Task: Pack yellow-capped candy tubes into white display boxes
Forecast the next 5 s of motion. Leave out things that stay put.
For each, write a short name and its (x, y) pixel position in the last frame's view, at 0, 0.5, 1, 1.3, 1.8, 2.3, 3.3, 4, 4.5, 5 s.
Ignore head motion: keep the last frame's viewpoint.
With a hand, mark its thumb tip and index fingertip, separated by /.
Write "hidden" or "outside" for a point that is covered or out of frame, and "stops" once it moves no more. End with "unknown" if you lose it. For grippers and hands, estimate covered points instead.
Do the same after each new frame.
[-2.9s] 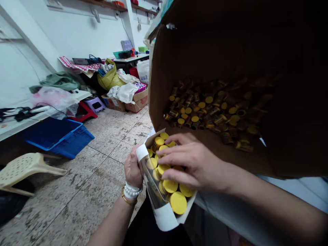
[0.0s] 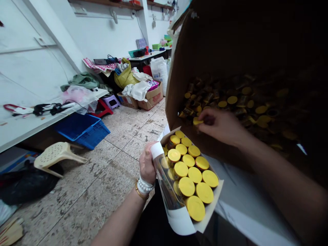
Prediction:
yellow and white windowed display box: (186, 179) (185, 183) (180, 183) (218, 202) (243, 199) (243, 193) (245, 199) (245, 193) (242, 190) (247, 176)
yellow-capped candy tube: (174, 155) (173, 157) (169, 160) (198, 179) (222, 183) (225, 189) (227, 192) (226, 189) stops
yellow-capped candy tube: (198, 121) (169, 141) (162, 150) (186, 168) (206, 181) (211, 190) hidden (210, 184) (212, 184) hidden
left hand: (147, 149)/(159, 144) (144, 150)/(159, 145) (132, 158)/(153, 152) (150, 181)/(175, 167) (188, 156)/(188, 149) (214, 165)/(204, 149) (219, 176)/(249, 168) (216, 163)/(220, 138) (211, 174)/(223, 159) (203, 160)/(199, 154)
right hand: (196, 126)/(196, 124) (174, 146)/(170, 141) (229, 148)/(223, 131) (259, 188)/(232, 157) (311, 188)/(284, 169) (278, 177)/(268, 161) (275, 186)/(247, 158) (276, 172)/(259, 160) (291, 185)/(273, 175) (285, 187)/(272, 177)

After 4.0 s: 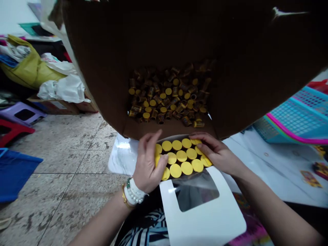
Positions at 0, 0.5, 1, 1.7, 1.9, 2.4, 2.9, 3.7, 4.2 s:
yellow and white windowed display box: (186, 167) (183, 169) (187, 155) (190, 161) (191, 163) stops
left hand: (165, 155)/(163, 135) (161, 168)/(167, 152) (155, 158)/(150, 155) (172, 158)/(155, 136) (172, 158)/(162, 140) (176, 163)/(162, 144) (172, 159)/(164, 141) (175, 161)/(162, 141) (158, 141)/(159, 141)
right hand: (198, 144)/(190, 139) (205, 148)/(197, 146) (202, 151)/(197, 148) (193, 146)/(188, 134) (193, 145)/(189, 134) (197, 149)/(190, 138) (195, 147)/(186, 137) (193, 144)/(188, 138) (190, 139)/(187, 136)

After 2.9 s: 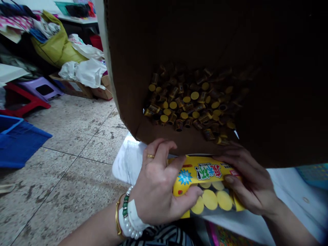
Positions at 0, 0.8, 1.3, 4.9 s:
yellow and white windowed display box: (206, 186) (208, 186) (208, 186) (298, 162)
left hand: (196, 188)/(187, 159) (200, 191)/(184, 158) (178, 157)/(180, 157) unknown
right hand: (225, 175)/(216, 160) (222, 170)/(217, 161) (218, 161)/(214, 156) unknown

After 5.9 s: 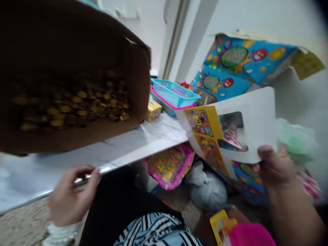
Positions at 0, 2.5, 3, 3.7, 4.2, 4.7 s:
yellow and white windowed display box: (225, 137) (133, 149) (132, 159) (115, 174) (109, 174) (104, 185)
left hand: (97, 170)/(90, 170) (61, 218)/(25, 184) (105, 188)/(81, 184) (111, 206)/(84, 195) (82, 188)/(76, 177) (132, 236)/(108, 191)
right hand: (263, 146)/(256, 163) (121, 165)/(114, 159) (132, 190)/(128, 177) (113, 193)/(102, 151) (125, 186)/(115, 164) (114, 210)/(108, 187)

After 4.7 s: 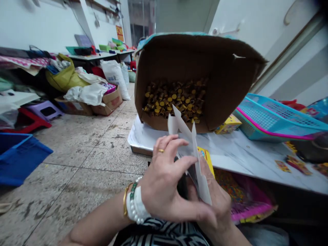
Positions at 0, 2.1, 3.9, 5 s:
yellow and white windowed display box: (192, 159) (163, 192) (158, 187) (166, 178)
left hand: (212, 207)/(198, 164) (145, 230)/(144, 210) (144, 193)/(125, 169) (145, 186)/(132, 171)
right hand: (187, 181)/(199, 161) (181, 198)/(185, 203) (165, 206)/(162, 193) unknown

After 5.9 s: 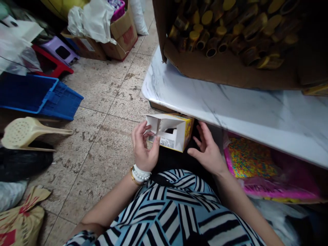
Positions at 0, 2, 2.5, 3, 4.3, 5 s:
yellow and white windowed display box: (169, 133) (179, 150) (177, 151) (177, 150) (182, 153) (179, 153)
left hand: (159, 138)/(144, 121) (167, 214)/(175, 163) (169, 146)/(164, 129) (166, 139)/(162, 130) (177, 156)/(177, 147) (175, 153)/(174, 139)
right hand: (188, 149)/(201, 121) (197, 159)/(197, 137) (190, 155)/(194, 134) (189, 154)/(196, 131) (182, 148)/(179, 125) (181, 150)/(176, 130)

